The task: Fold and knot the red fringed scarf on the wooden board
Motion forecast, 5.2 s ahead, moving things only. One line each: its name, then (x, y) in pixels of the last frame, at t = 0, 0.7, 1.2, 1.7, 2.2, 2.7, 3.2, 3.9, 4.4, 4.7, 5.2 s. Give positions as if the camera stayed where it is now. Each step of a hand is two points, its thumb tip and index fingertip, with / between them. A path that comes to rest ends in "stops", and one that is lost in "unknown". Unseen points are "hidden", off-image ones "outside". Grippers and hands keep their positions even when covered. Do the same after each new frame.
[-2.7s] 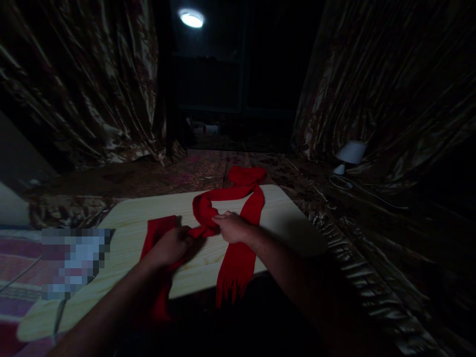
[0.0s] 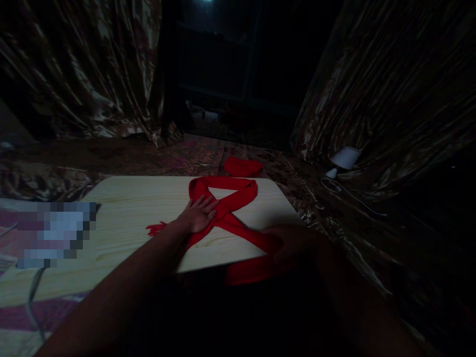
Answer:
red fringed scarf: (223, 213) (225, 210) (215, 212) (214, 217) (212, 212) (217, 204) (214, 204) (215, 208) (215, 211) (209, 216) (207, 216)
left hand: (216, 211)/(217, 201) (216, 212)/(217, 200) (206, 202)/(210, 197) (207, 204)/(201, 193) (202, 202)/(206, 199) unknown
right hand: (277, 264)/(259, 243) (325, 199)/(308, 176) (204, 188)/(194, 175) (207, 197)/(204, 189) (216, 224)/(213, 218) (243, 215)/(235, 210) (264, 195)/(257, 189) (252, 191)/(251, 182) (256, 198)/(254, 189) (257, 199)/(251, 188) (233, 200)/(229, 197)

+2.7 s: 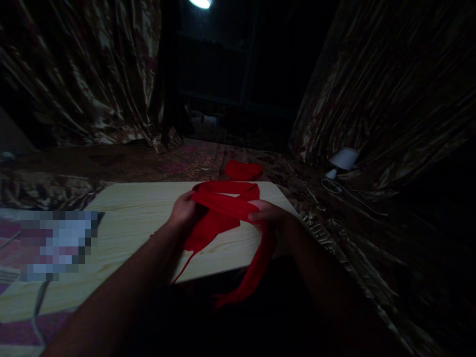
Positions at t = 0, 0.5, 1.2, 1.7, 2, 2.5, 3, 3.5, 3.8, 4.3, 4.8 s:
red fringed scarf: (222, 209) (217, 209) (218, 213) (218, 215) (212, 221) (210, 221) (214, 222) (214, 223) (209, 224) (207, 224) (205, 221)
right hand: (248, 220)/(239, 215) (267, 199)/(259, 193) (253, 194)/(253, 185) (258, 202)/(256, 193) (259, 203)/(253, 192) (236, 204)/(232, 201) (228, 215)/(231, 212) (229, 210)/(232, 207) (233, 210)/(234, 206) (241, 203)/(242, 198) (244, 202)/(243, 198)

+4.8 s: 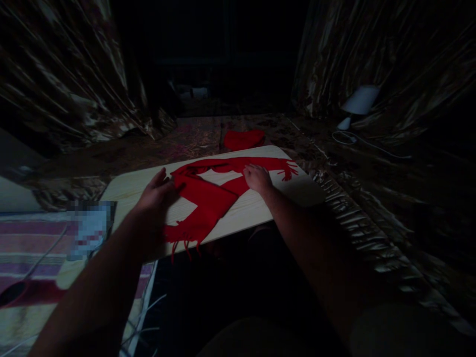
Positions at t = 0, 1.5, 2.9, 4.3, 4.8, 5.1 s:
left hand: (176, 184)/(166, 170) (187, 193)/(185, 181) (188, 188)/(184, 181) (191, 179)/(192, 177) stops
right hand: (246, 170)/(244, 167) (201, 243)/(176, 222) (237, 179)/(235, 180) (250, 177)/(248, 176) (230, 164)/(229, 154) (234, 162)/(231, 155)

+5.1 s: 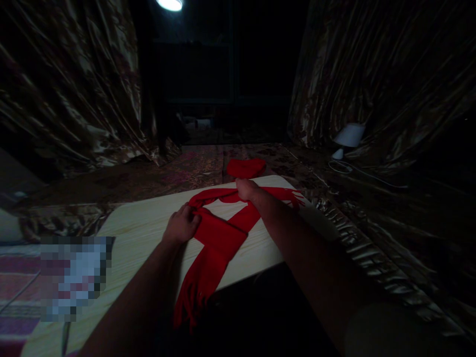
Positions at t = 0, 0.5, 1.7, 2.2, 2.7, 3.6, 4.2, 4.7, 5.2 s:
left hand: (197, 215)/(196, 212) (198, 217)/(201, 204) (199, 214)/(199, 201) (200, 213)/(201, 201) (201, 214)/(202, 207) stops
right hand: (240, 193)/(236, 185) (238, 186)/(236, 180) (269, 184)/(266, 183) (259, 190)/(256, 185) (251, 205)/(252, 202) (247, 205)/(244, 201) (241, 202)/(243, 190) (264, 196)/(261, 192) (277, 204)/(271, 200)

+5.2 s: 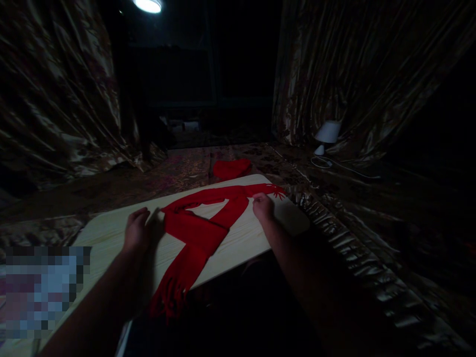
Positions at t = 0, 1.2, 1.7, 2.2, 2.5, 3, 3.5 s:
red fringed scarf: (201, 230) (204, 232) (203, 233) (202, 232) (196, 235) (188, 240) (182, 245)
right hand: (256, 201)/(251, 198) (246, 196)/(246, 189) (240, 191)/(243, 193) unknown

